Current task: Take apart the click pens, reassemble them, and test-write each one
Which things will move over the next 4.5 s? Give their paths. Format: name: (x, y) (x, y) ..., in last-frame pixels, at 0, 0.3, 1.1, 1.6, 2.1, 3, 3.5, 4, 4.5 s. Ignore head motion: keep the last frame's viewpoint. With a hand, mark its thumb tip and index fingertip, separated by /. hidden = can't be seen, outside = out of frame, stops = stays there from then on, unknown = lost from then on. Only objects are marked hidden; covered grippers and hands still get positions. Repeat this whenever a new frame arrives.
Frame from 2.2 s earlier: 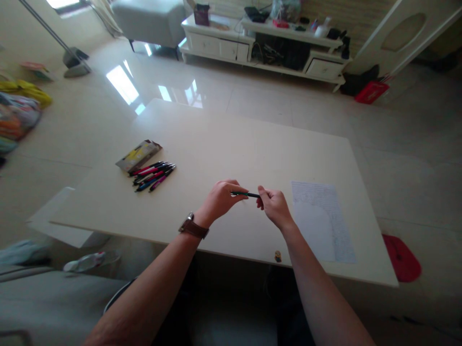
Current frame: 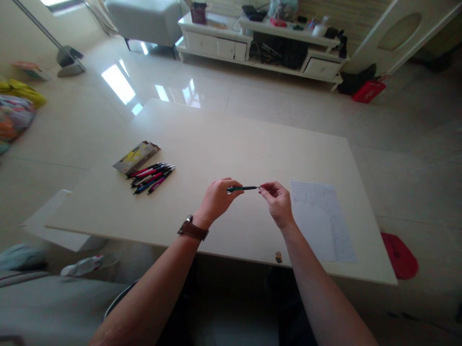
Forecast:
green and black click pen: (242, 188) (242, 190) (243, 192) (241, 188) (244, 196) (272, 200) (289, 198) (270, 198) (272, 217)
sheet of paper with writing: (321, 220) (321, 220) (321, 220) (322, 220) (241, 210) (245, 218) (243, 218) (249, 222) (262, 234)
left hand: (244, 191)/(244, 189) (243, 193)/(244, 191) (245, 194)/(246, 192) (242, 190)/(243, 188) (243, 198)/(244, 196) (234, 217)/(239, 202) (230, 217)/(238, 196) (224, 217)/(233, 196) (234, 226)/(246, 201)
right hand: (259, 188)/(261, 188) (255, 190)/(255, 192) (256, 191)/(258, 199) (269, 202)/(277, 199) (256, 198)/(253, 189) (261, 196)/(268, 208) (287, 178)/(280, 192) (258, 192)/(255, 193) (255, 212)/(257, 213)

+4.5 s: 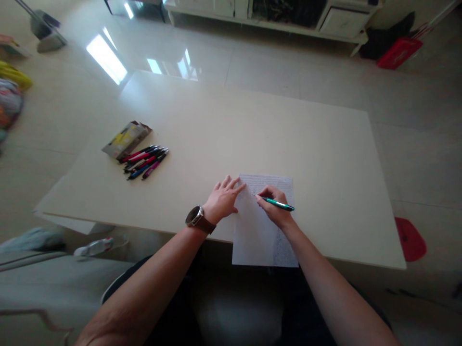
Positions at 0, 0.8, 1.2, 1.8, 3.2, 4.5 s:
green and black click pen: (276, 203) (265, 208) (278, 192) (269, 185) (340, 179) (340, 179)
sheet of paper with writing: (264, 220) (266, 222) (266, 221) (265, 212) (300, 190) (309, 191)
purple click pen (barrel): (155, 164) (155, 164) (155, 164) (155, 164) (155, 164) (250, 188)
left hand: (235, 212)/(247, 185) (238, 214)/(249, 187) (239, 214)/(249, 186) (238, 205)/(246, 196) (174, 175)/(163, 167) (253, 189)/(250, 193)
right hand: (257, 197)/(259, 198) (251, 205)/(255, 209) (265, 185)/(264, 191) (266, 185)/(267, 186) (278, 186)/(275, 180) (266, 183)/(265, 196)

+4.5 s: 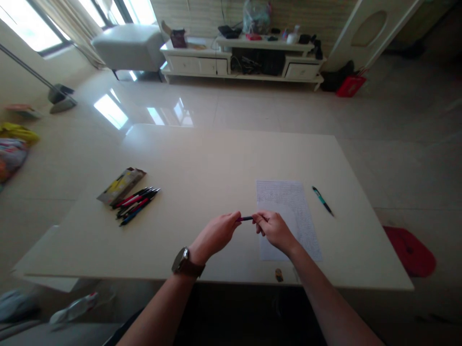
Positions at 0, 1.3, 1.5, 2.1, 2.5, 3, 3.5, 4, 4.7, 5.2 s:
purple click pen (barrel): (240, 219) (235, 220) (234, 221) (231, 219) (229, 219) (230, 219) (227, 217) (224, 219) (217, 215) (210, 215)
black pen grip section: hidden hidden hidden hidden hidden hidden (243, 214) (245, 215) (256, 207) (258, 207)
left hand: (241, 222)/(239, 226) (239, 224)/(239, 226) (237, 224)/(238, 225) (235, 222)/(239, 219) (234, 220)/(231, 222) (235, 221)/(233, 222) (235, 219)/(233, 221) (235, 218)/(232, 220) (223, 217)/(223, 218) (211, 214)/(216, 206)
right hand: (252, 215)/(253, 227) (245, 222)/(249, 219) (244, 216)/(247, 222) (245, 213)/(247, 218) (244, 213)/(246, 223) (243, 215)/(244, 221) (245, 214)/(247, 210) (242, 213)/(245, 210) (248, 208)/(252, 205) (247, 209)/(251, 206)

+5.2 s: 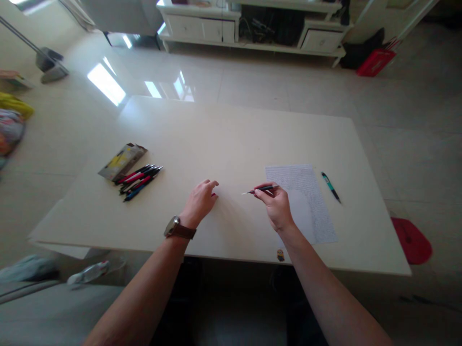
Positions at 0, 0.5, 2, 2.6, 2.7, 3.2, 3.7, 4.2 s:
purple click pen (barrel): (214, 195) (197, 203) stops
black pen grip section: (266, 189) (265, 189) (254, 199) (256, 197) (250, 199) (243, 197) stops
thin pen ink refill: (248, 193) (246, 194) (238, 200) (229, 194) hidden hidden hidden hidden
left hand: (215, 195)/(220, 187) (238, 198)/(241, 200) (240, 202)/(241, 203) (227, 190)/(232, 190) (237, 198)/(241, 194) (241, 198)/(244, 199) (236, 191)/(236, 202) (237, 193)/(236, 204)
right hand: (255, 190)/(258, 188) (259, 186)/(261, 187) (242, 197)/(243, 201) (249, 192)/(246, 200) (248, 193)/(247, 197) (249, 191)/(251, 205) (246, 194)/(245, 198) (249, 193)/(250, 195)

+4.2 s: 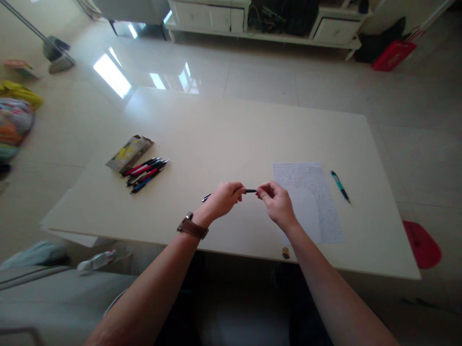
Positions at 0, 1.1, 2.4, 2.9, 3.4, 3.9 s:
purple click pen (barrel): (206, 197) (206, 197) (206, 197) (214, 192) (215, 183) hidden
black pen grip section: (250, 191) (234, 198) (230, 195) stops
small silver pen tip: (258, 191) hidden (240, 193) stops
left hand: (245, 189)/(243, 200) (226, 195)/(232, 192) (206, 193)/(206, 189) (211, 195)/(213, 193) (209, 191)/(216, 189) (227, 196)/(233, 195)
right hand: (257, 189)/(258, 192) (250, 208)/(244, 198) (251, 209)/(249, 210) (250, 210)/(248, 209) (250, 214)/(249, 216) (255, 261)/(262, 274)

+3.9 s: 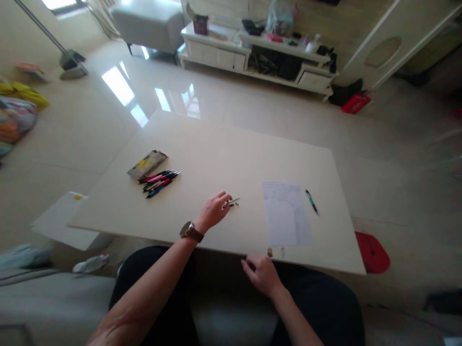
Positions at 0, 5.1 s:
left hand: (227, 208)/(232, 207) (245, 321)/(246, 312)
right hand: (246, 262)/(251, 272) (244, 311)/(239, 303)

